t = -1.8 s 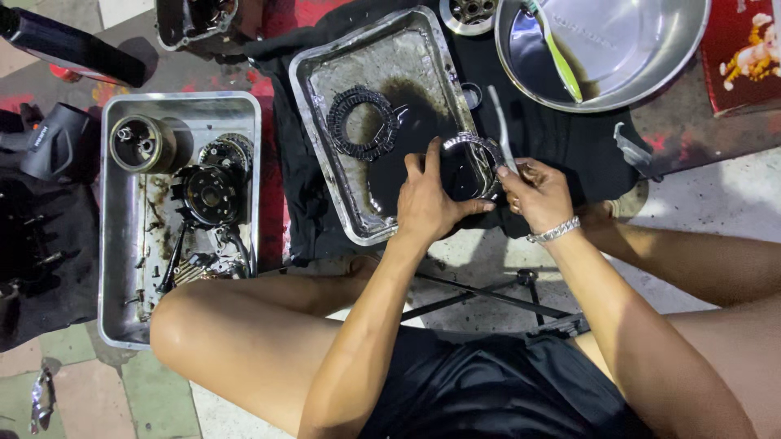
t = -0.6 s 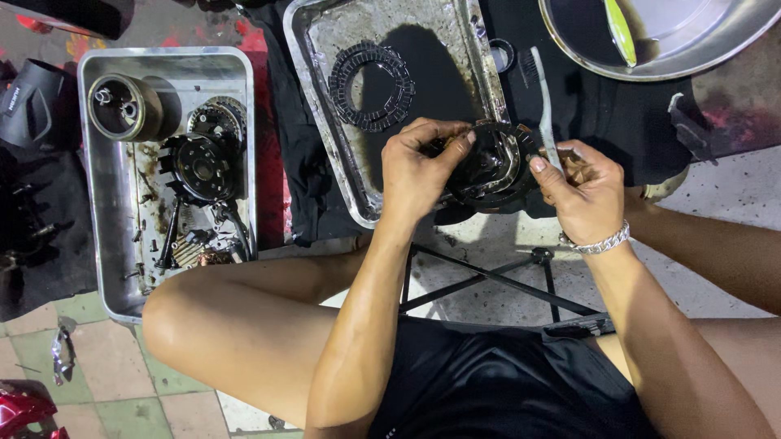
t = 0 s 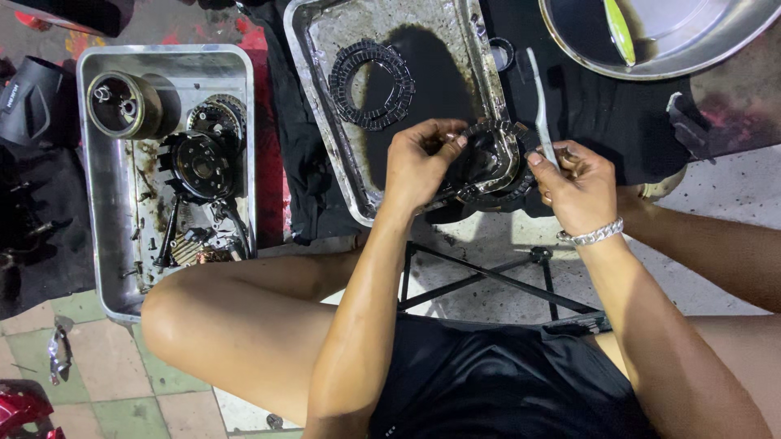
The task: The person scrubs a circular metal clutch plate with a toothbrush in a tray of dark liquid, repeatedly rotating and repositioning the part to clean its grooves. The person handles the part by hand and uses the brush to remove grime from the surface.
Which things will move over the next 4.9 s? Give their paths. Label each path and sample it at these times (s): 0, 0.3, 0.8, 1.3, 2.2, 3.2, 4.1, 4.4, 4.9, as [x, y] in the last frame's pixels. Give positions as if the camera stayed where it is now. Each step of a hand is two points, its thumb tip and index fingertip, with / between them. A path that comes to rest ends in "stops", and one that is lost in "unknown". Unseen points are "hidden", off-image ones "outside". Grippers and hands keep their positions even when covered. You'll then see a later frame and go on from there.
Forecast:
black ring-shaped clutch plate: [494, 163] [496, 158] [505, 155] [507, 154] stops
white-grey toothbrush: [542, 116] [534, 141] [505, 158] [506, 148] [511, 145] [528, 141] [513, 142] [503, 144] [533, 139]
right hand: [534, 158]/[535, 161] [544, 179]/[552, 148] [519, 201]/[511, 165] [520, 197]/[512, 160] [520, 194]/[515, 156] [527, 195]/[530, 158] [521, 190]/[510, 157] [524, 190]/[515, 155] [533, 185]/[533, 151]

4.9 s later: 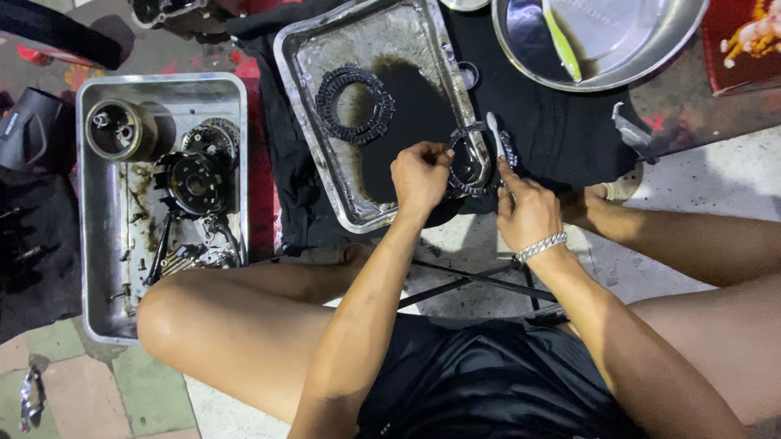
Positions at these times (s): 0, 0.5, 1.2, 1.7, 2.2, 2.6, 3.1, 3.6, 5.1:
white-grey toothbrush: [500, 149] [511, 150] [490, 149] [482, 158] [489, 143] [484, 159] [489, 138] [476, 157] [493, 160]
left hand: [450, 152]/[443, 150] [447, 154]/[428, 143] [452, 153]/[447, 153] stops
right hand: [504, 190]/[502, 159] [512, 192]/[512, 156] [496, 193]/[495, 160] [492, 197]/[488, 162] [490, 189]/[489, 156] [494, 197]/[488, 161] [498, 184]/[491, 150] [490, 197]/[478, 165] [497, 200]/[497, 168]

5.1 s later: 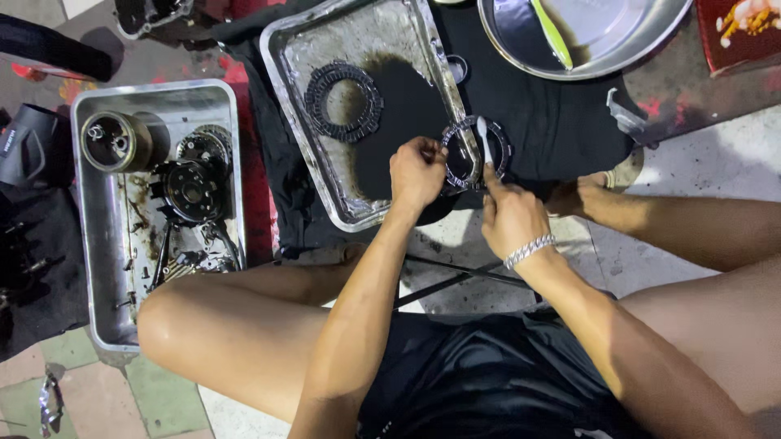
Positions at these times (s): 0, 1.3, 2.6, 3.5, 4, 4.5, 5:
black ring-shaped clutch plate: [475, 152] [477, 154] [394, 121] [457, 142] [458, 142] [462, 145] [466, 144]
white-grey toothbrush: [487, 154] [488, 144] [474, 151] [474, 131] [482, 130] [473, 134] [461, 147]
left hand: [441, 148]/[439, 148] [446, 154]/[441, 155] [377, 131]/[370, 130] [428, 146]/[422, 152] [431, 146]/[421, 149] [435, 145]/[425, 149] [437, 147]/[428, 151]
right hand: [493, 194]/[492, 162] [488, 189]/[489, 155] [486, 181]/[479, 147] [485, 173]/[477, 146] [488, 174]/[480, 144] [490, 179]/[479, 147] [477, 184]/[468, 153]

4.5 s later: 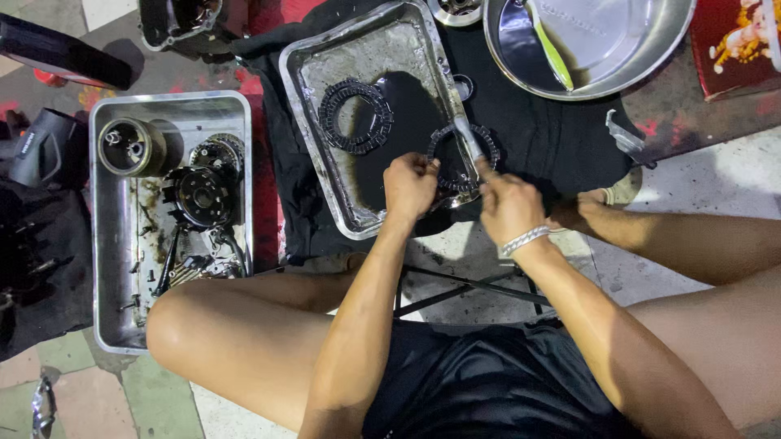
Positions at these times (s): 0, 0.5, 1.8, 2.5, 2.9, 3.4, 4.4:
black ring-shaped clutch plate: [463, 160] [466, 159] [445, 157] [448, 159] [447, 156] [443, 157] [452, 153]
white-grey toothbrush: [473, 150] [462, 161] [489, 166] [480, 163] [476, 157] [477, 147] [478, 204]
left hand: [436, 159]/[427, 162] [439, 161]/[430, 165] [419, 154]/[412, 155] [421, 155]/[415, 150] [418, 154]/[414, 153] [418, 154]/[413, 152] [426, 154]/[417, 158]
right hand: [488, 193]/[479, 162] [476, 197]/[469, 168] [499, 205]/[493, 176] [495, 203]/[486, 177] [491, 198]/[483, 169] [488, 188]/[482, 158] [492, 248]/[484, 220]

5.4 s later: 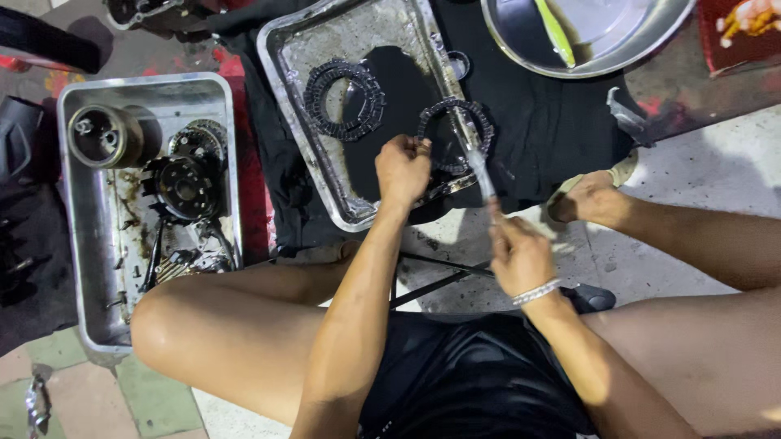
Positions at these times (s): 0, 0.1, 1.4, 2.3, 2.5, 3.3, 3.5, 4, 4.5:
black ring-shaped clutch plate: [455, 135] [454, 134] [457, 136] [450, 183] [445, 157] [473, 153] stops
white-grey toothbrush: [486, 185] [481, 186] [519, 180] [531, 102] [560, 95] [470, 153] [471, 153] [467, 163] [485, 136]
left hand: [428, 139]/[421, 148] [428, 139]/[422, 149] [430, 140]/[421, 151] [448, 172]/[446, 152] [432, 130]/[423, 128] [437, 155]/[429, 157] stops
right hand: [497, 230]/[489, 199] [493, 233]/[486, 201] [536, 216]/[522, 184] [551, 160]/[541, 115] [567, 145]/[560, 96] [508, 187]/[485, 158] [513, 184]/[485, 156] [517, 191]/[484, 168] [507, 178]/[487, 148]

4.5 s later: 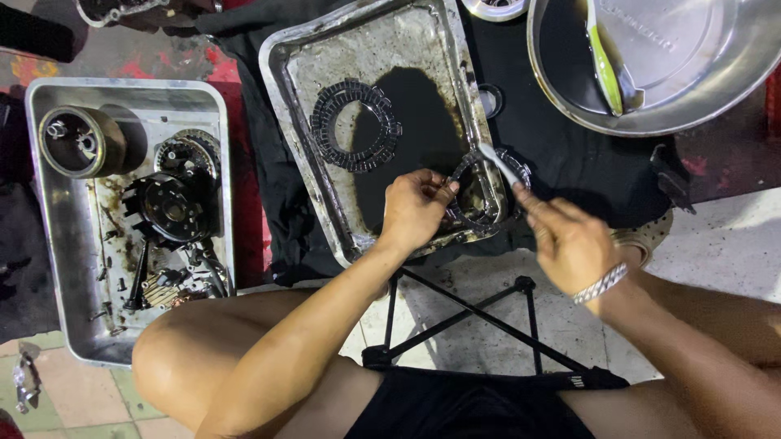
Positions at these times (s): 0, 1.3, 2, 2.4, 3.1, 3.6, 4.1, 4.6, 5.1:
white-grey toothbrush: [510, 174] [489, 189] [501, 171] [510, 169] [512, 164] [507, 165] [514, 163] [513, 163] [502, 170]
left hand: [453, 186]/[445, 187] [459, 191]/[454, 194] [458, 191]/[452, 194] [460, 190]/[452, 194] [459, 188]/[458, 184] [460, 191]/[460, 188] [462, 191]/[459, 191] [462, 191]/[461, 192] [464, 198]/[461, 190]
right hand: [529, 223]/[511, 190] [529, 221]/[507, 189] [532, 218]/[511, 183] [533, 219]/[515, 187] [531, 212]/[517, 174] [533, 214]/[513, 180] [533, 212]/[516, 178] [535, 214]/[514, 179] [530, 219]/[511, 184]

